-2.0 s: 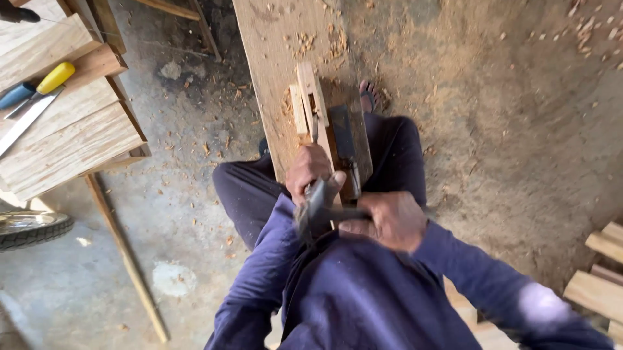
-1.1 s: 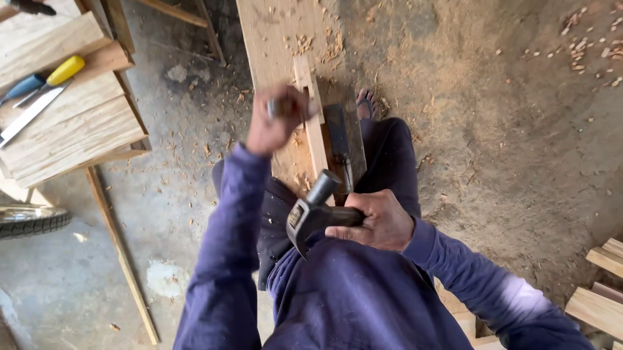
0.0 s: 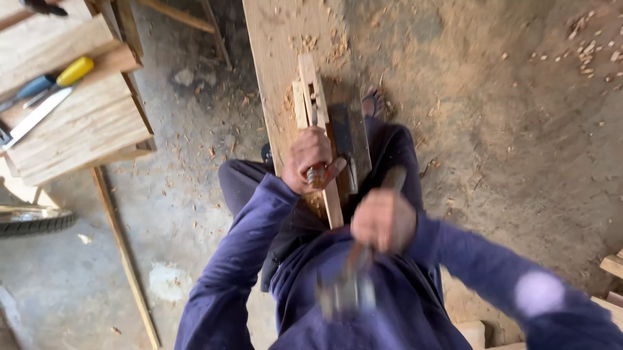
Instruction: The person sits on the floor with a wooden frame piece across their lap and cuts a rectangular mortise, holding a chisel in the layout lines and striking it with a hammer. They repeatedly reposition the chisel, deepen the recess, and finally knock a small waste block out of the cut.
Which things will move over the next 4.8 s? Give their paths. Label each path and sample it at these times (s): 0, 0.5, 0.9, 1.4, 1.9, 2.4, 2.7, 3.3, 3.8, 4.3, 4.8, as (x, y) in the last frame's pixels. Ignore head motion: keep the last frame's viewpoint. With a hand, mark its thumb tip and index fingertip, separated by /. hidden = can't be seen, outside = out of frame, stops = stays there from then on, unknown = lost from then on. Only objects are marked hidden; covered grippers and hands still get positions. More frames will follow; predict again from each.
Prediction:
claw hammer with dark wooden handle: (360, 255) (370, 213) (374, 267) (350, 196) (358, 242) (398, 179) (407, 170) (412, 165) (398, 184) (390, 151) (367, 121)
chisel with orange-red handle: (315, 156) (320, 140) (326, 159) (319, 151) (317, 155) (318, 151) (294, 165) (288, 143) (282, 207) (305, 209) (321, 237)
long wooden frame piece with mortise: (321, 138) (321, 138) (321, 138) (321, 138) (321, 138) (321, 138) (302, 146) (306, 141) (288, 175) (311, 189) (321, 206)
left hand: (340, 165)/(326, 166) (348, 140)/(331, 144) (350, 163)/(340, 165) (342, 161)/(334, 160) (339, 165)/(331, 162) (346, 178)/(315, 149) (329, 211)/(313, 202) (320, 196)/(299, 171) (320, 243)/(307, 239) (331, 248)/(324, 249) (335, 268)/(322, 248)
right hand: (349, 237)/(358, 231) (361, 235)/(366, 214) (366, 280)/(370, 247) (344, 206)/(360, 192) (347, 240)/(361, 231) (387, 195)/(390, 201) (392, 181)/(393, 191) (398, 176)/(405, 189) (387, 204)/(394, 207) (376, 160)/(370, 146) (360, 123)/(358, 121)

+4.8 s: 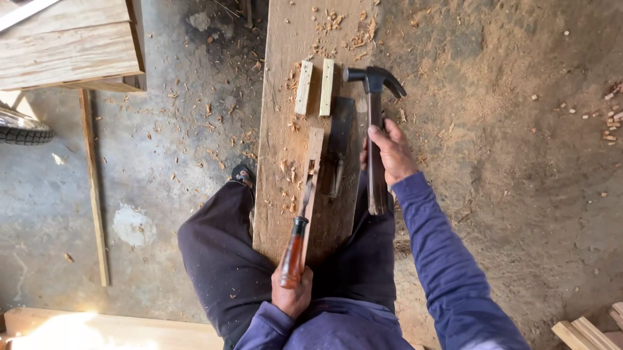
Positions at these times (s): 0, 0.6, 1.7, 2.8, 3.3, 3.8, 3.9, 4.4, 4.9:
claw hammer with dark wooden handle: (376, 126) (391, 163) (362, 237) (354, 288) (354, 288) (368, 263) (376, 268) (403, 175) (384, 125)
chisel with orange-red handle: (298, 233) (285, 215) (296, 200) (437, 85) (318, 187) (317, 193) (317, 193) hidden hidden
long wooden frame piece with mortise: (308, 202) (295, 191) (301, 184) (304, 178) (295, 171) (304, 178) (303, 181) (297, 190) (297, 190)
left hand: (304, 269)/(297, 245) (302, 257)/(295, 255) (318, 263)/(278, 228) (311, 250)/(293, 219) (306, 242)/(285, 213) (322, 210)/(278, 175) (319, 200)/(273, 166) (370, 151)/(334, 111) (364, 155)/(331, 117)
right hand: (370, 126)/(368, 124) (386, 163)/(387, 163) (361, 223)/(361, 228) (383, 63)/(393, 45) (331, 199)/(330, 195) (363, 248)/(365, 249) (370, 254)/(372, 255) (396, 166)/(395, 168) (375, 119)/(378, 128)

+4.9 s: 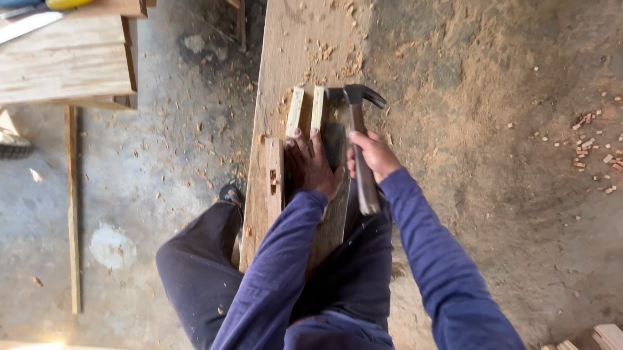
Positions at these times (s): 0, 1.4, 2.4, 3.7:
claw hammer with dark wooden handle: (358, 136) (337, 104) (241, 43) (316, 115)
right hand: (352, 133)/(355, 142) (354, 113)/(362, 104) (277, 45)/(269, 31) (333, 123)/(337, 96)

